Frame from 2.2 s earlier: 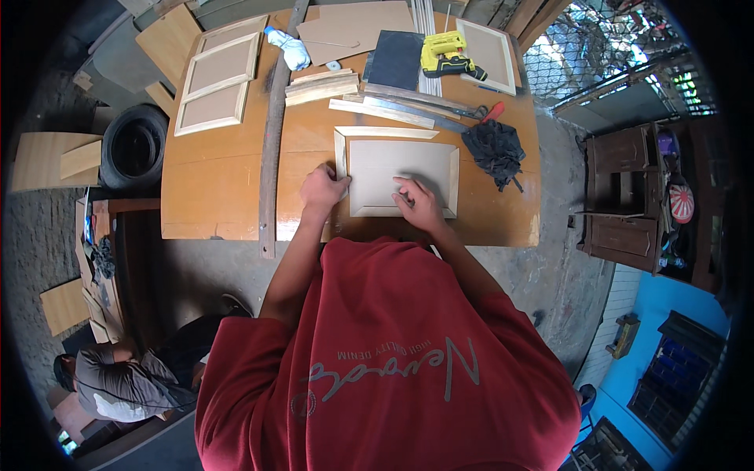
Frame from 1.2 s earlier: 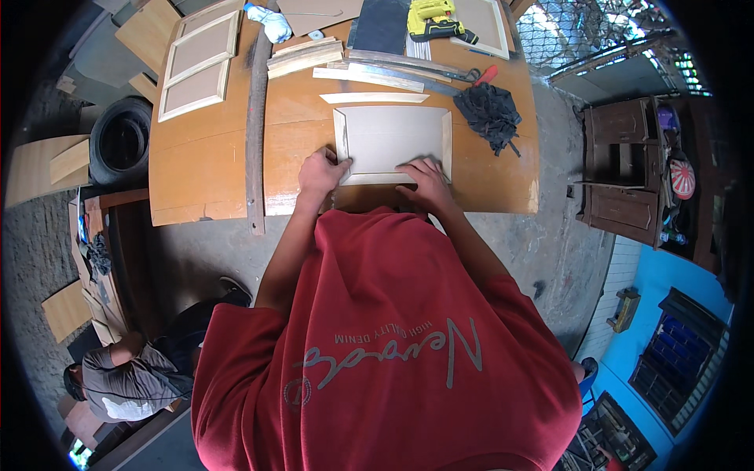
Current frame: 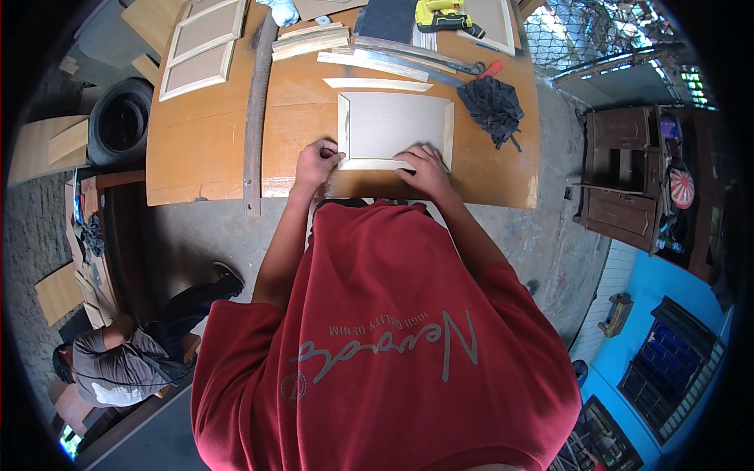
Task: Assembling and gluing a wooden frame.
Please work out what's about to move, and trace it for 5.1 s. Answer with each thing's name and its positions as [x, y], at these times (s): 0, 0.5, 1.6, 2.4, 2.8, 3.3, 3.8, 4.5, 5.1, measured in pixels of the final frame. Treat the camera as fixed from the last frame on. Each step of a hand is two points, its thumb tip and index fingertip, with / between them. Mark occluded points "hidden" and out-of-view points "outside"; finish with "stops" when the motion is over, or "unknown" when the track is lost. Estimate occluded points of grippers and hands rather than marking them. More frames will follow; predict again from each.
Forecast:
long mitered wooden strip: [390, 165] [391, 164] [415, 152] [391, 165] [390, 165] [393, 167] stops
left hand: [342, 155]/[336, 151] [343, 156]/[337, 152] [341, 155]/[336, 153] [343, 156]/[337, 154] [343, 155]/[337, 153] [339, 166]/[334, 160] [340, 174]/[335, 171] [342, 176]/[334, 166] [351, 174]/[344, 151]
right hand: [400, 172]/[398, 160] [399, 172]/[397, 160] [414, 154]/[412, 154] [400, 171]/[399, 159] [399, 171]/[395, 159] [397, 174]/[394, 162] [397, 173]/[393, 161] [447, 153]/[451, 144] [443, 156]/[447, 149]

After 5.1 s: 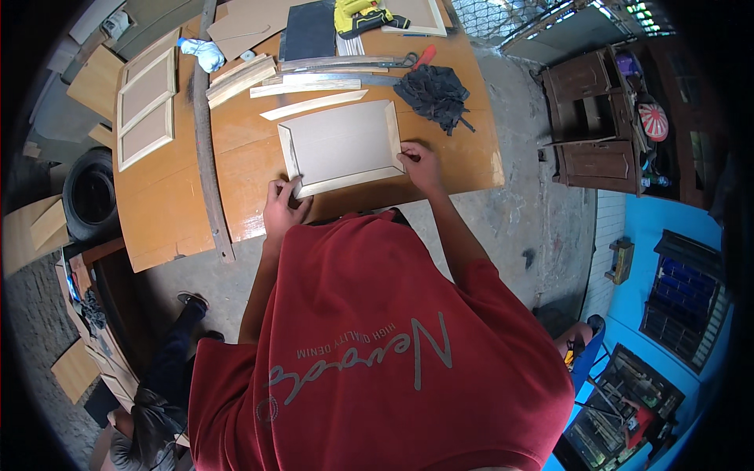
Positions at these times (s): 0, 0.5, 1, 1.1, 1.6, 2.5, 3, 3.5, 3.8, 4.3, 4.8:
long mitered wooden strip: [313, 104] [313, 104] [313, 104] [313, 104] [313, 104] [313, 104] [313, 104] [315, 104] [320, 101] [333, 113] [333, 114]
left hand: [310, 199]/[298, 179] [293, 169]/[277, 166] [297, 152]/[282, 161] [297, 151]/[284, 162] [296, 151]/[283, 160] stops
right hand: [398, 156]/[401, 147] [398, 152]/[401, 144] [387, 138]/[398, 133] [388, 138]/[398, 134] [386, 137]/[396, 134] [387, 137]/[397, 134] [387, 137]/[397, 134] [324, 107]/[321, 94] [332, 104]/[323, 98] [342, 115]/[333, 110] [343, 118]/[335, 111]

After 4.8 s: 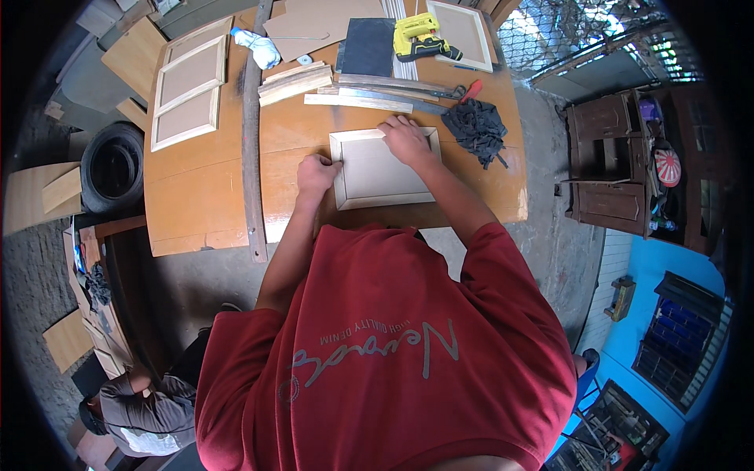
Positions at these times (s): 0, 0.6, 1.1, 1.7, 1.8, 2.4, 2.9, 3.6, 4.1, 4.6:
left hand: [340, 166]/[330, 167] [339, 164]/[328, 166] [338, 163]/[327, 167] [336, 161]/[327, 164] [336, 161]/[327, 165] [336, 161]/[326, 164] [334, 174]/[323, 174] [341, 210]/[326, 178] stops
right hand: [389, 137]/[381, 129] [400, 133]/[403, 118] [429, 153]/[439, 147] [429, 150]/[437, 146] [429, 150]/[437, 146] [438, 154]/[442, 151] [435, 172]/[442, 165] [434, 203]/[448, 174] stops

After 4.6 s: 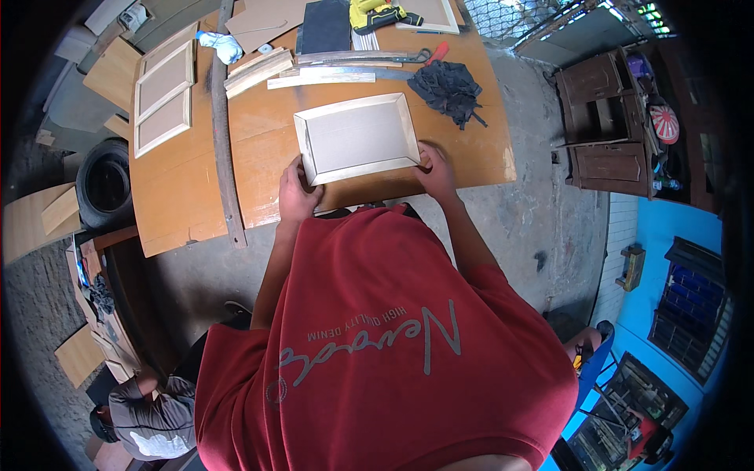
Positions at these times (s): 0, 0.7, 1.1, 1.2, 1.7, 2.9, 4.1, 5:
left hand: [320, 186]/[303, 157] [320, 184]/[303, 156] [320, 184]/[303, 156] [322, 183]/[303, 155] [306, 160]/[297, 151] stops
right hand: [414, 169]/[420, 144] [414, 169]/[418, 144] [413, 168]/[418, 143] [412, 163]/[419, 142] [409, 134]/[414, 126] stops

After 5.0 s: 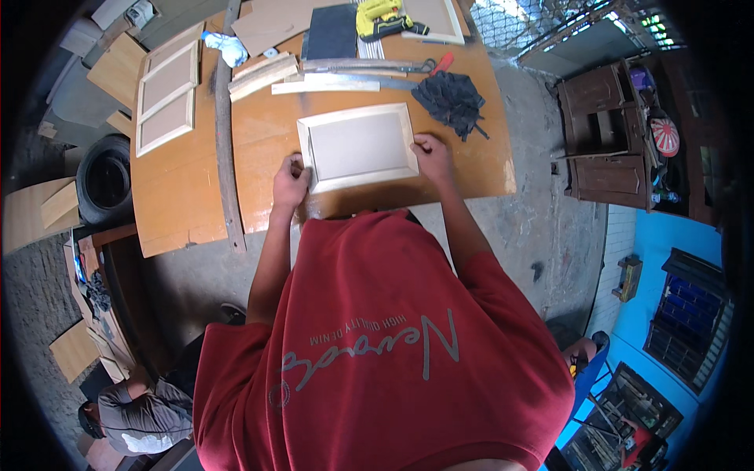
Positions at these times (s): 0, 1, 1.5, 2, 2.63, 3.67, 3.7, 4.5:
left hand: [308, 169]/[301, 158] [306, 174]/[305, 168] [303, 167]/[300, 164] [307, 168]/[301, 165] [306, 167]/[301, 164] [280, 184]/[277, 181] [286, 181]/[282, 180] [304, 171]/[297, 173]
right hand: [411, 146]/[415, 139] [408, 158]/[414, 149] [413, 146]/[417, 143] [403, 147]/[416, 148] [404, 147]/[417, 148] [433, 159]/[435, 157] [426, 159]/[430, 157] [407, 162]/[420, 160]

